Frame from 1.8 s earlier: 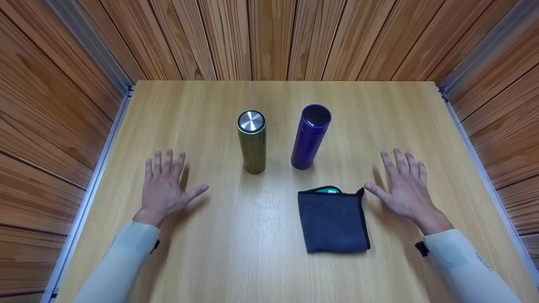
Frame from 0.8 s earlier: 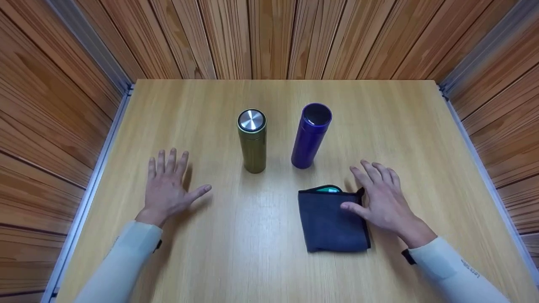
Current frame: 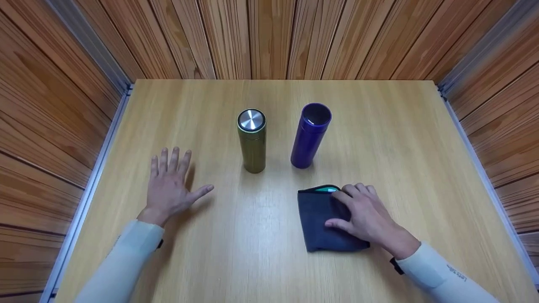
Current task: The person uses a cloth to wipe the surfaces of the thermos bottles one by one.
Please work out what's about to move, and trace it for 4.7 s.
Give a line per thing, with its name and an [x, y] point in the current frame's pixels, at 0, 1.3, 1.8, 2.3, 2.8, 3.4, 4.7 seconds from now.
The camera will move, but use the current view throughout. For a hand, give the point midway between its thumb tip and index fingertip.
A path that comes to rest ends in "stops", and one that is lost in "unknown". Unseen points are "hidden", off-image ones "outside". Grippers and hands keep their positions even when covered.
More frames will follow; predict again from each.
dark gray cleaning cloth: [332, 219] [326, 219] [326, 217] [324, 215] [321, 216] stops

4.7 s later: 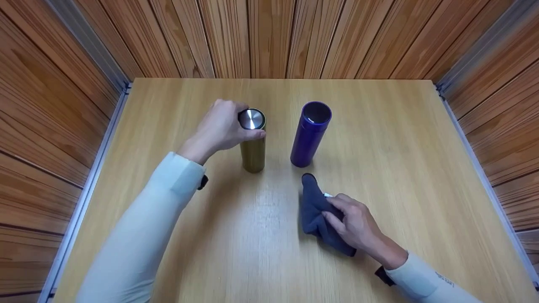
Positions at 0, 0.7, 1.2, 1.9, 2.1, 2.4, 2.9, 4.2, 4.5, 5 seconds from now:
olive-gold thermos with silver lid: [253, 143] [258, 152] [265, 160] [275, 171] [275, 171] [274, 171] [276, 170] stops
dark gray cleaning cloth: [320, 215] [319, 214] [319, 212] [312, 197] [304, 186] [296, 178] [289, 178] [286, 184] stops
left hand: [262, 129] [268, 138] [275, 147] [286, 160] stops
right hand: [328, 208] [327, 207] [327, 205] [319, 191] [313, 182] [303, 173] [291, 167] [291, 176] [292, 170] [288, 175]

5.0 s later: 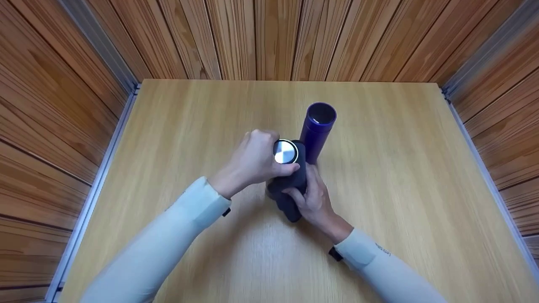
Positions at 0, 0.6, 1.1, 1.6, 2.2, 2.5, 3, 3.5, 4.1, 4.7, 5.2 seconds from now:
dark gray cleaning cloth: [290, 183] [290, 190] [291, 179] [290, 188] [292, 206] [292, 202] [294, 203] [298, 169] [299, 171] [302, 164] [300, 168]
right hand: [293, 175] [295, 179] [294, 168] [294, 179] [293, 192] [292, 191] [293, 189] [304, 158] [302, 148] [297, 141] [295, 147]

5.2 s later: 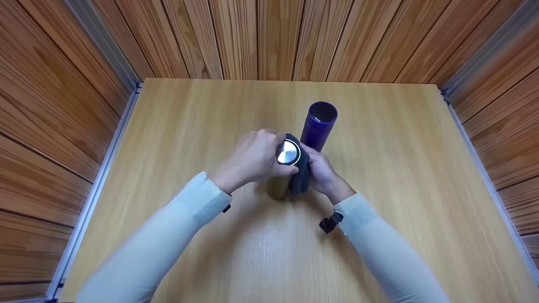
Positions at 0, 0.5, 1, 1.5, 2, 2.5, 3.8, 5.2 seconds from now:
olive-gold thermos with silver lid: [282, 171] [282, 172] [282, 171] [283, 171] [283, 171] [282, 172] [284, 169] [284, 159]
dark gray cleaning cloth: [302, 167] [303, 164] [302, 166] [299, 173] [303, 166] [299, 179] [300, 193] [285, 174]
left hand: [294, 160] [294, 160] [294, 161] [294, 161] [294, 161] [294, 162] [296, 158] [295, 145]
right hand: [297, 145] [301, 140] [292, 144] [295, 145] [295, 139] [292, 153] [307, 169] [296, 165]

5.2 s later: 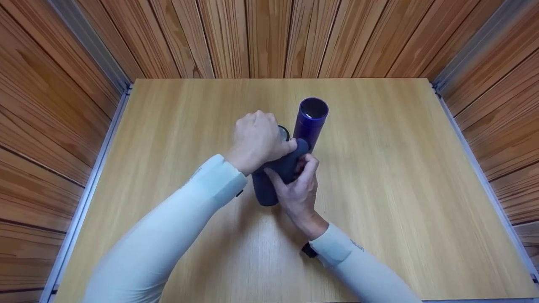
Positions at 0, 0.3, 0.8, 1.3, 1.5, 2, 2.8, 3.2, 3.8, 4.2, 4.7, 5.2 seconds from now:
dark gray cleaning cloth: [277, 172] [276, 177] [276, 172] [277, 174] [277, 178] [276, 171] [275, 180] [274, 177] [275, 187] [275, 192] [276, 187] [282, 198]
left hand: [286, 142] [286, 142] [287, 140] [289, 140] [290, 141] [288, 141] [286, 140] [284, 140] [282, 140] [282, 140] [280, 140] [275, 139]
right hand: [288, 163] [288, 169] [286, 160] [287, 164] [288, 168] [285, 158] [285, 168] [283, 165] [284, 172] [286, 172] [285, 174] [290, 182]

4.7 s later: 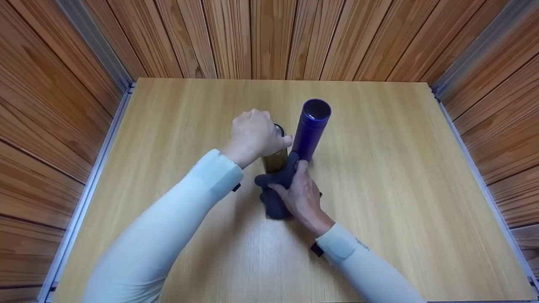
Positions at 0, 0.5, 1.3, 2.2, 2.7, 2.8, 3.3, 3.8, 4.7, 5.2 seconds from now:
olive-gold thermos with silver lid: [274, 156] [272, 155] [273, 154] [279, 158] [282, 163] [283, 163] [284, 164] [282, 180] [282, 168] [281, 182]
dark gray cleaning cloth: [278, 187] [283, 198] [283, 198] [286, 187] [306, 170] [309, 168] [311, 154] [295, 153] [303, 159] [289, 156]
left hand: [283, 140] [278, 139] [281, 138] [291, 145] [295, 149] [295, 150] [298, 149] [293, 151] [295, 159] [294, 153]
right hand: [286, 174] [291, 182] [289, 181] [292, 167] [313, 157] [315, 156] [316, 140] [288, 137] [298, 138] [279, 138]

